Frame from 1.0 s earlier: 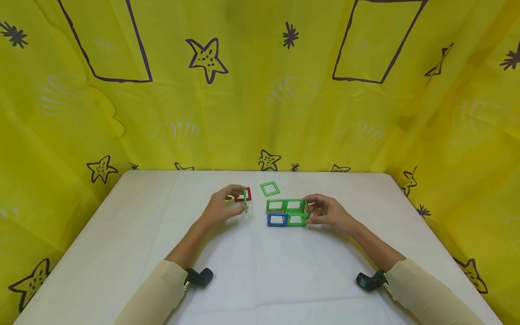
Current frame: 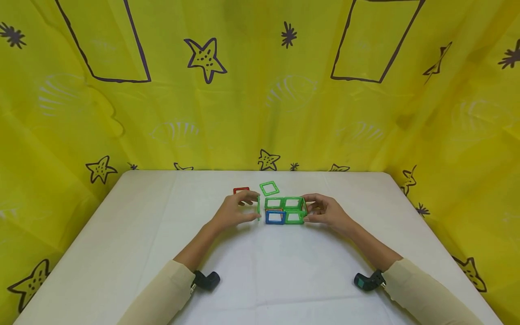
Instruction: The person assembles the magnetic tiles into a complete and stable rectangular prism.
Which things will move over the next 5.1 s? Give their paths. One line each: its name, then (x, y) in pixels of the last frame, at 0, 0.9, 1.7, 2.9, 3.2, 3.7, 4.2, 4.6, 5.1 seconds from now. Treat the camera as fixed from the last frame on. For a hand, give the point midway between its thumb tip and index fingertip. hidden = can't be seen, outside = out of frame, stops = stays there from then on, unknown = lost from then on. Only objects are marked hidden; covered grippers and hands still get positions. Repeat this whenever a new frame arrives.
red square magnetic tile: (241, 192) (241, 192) (241, 192) (241, 192) (241, 192) (242, 195) (247, 193) (249, 191) (259, 192)
left hand: (263, 207) (268, 210) (264, 206) (240, 195) (241, 194) (242, 196) (247, 195) (250, 192) (259, 194)

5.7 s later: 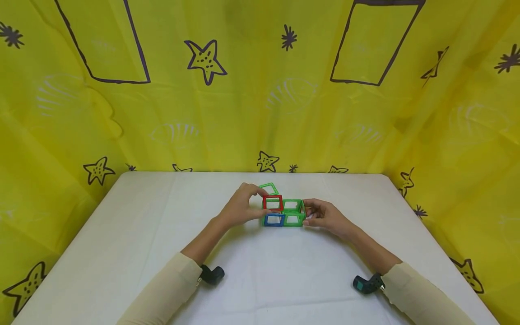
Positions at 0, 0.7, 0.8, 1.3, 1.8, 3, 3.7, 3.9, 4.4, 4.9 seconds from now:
green square magnetic tile: (268, 189) (268, 189) (268, 189) (268, 189) (268, 189) (268, 189) (268, 189) (267, 185) (270, 184) (286, 192)
left hand: (272, 205) (274, 208) (274, 208) (268, 192) (257, 186) (266, 190) (266, 190) (265, 188) (268, 187) (283, 194)

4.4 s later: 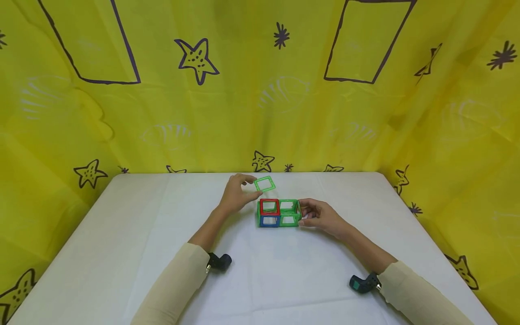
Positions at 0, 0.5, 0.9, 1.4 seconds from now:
green square magnetic tile: (265, 184) (281, 192) (288, 199) (291, 206)
left hand: (263, 188) (279, 194) (285, 201) (289, 206)

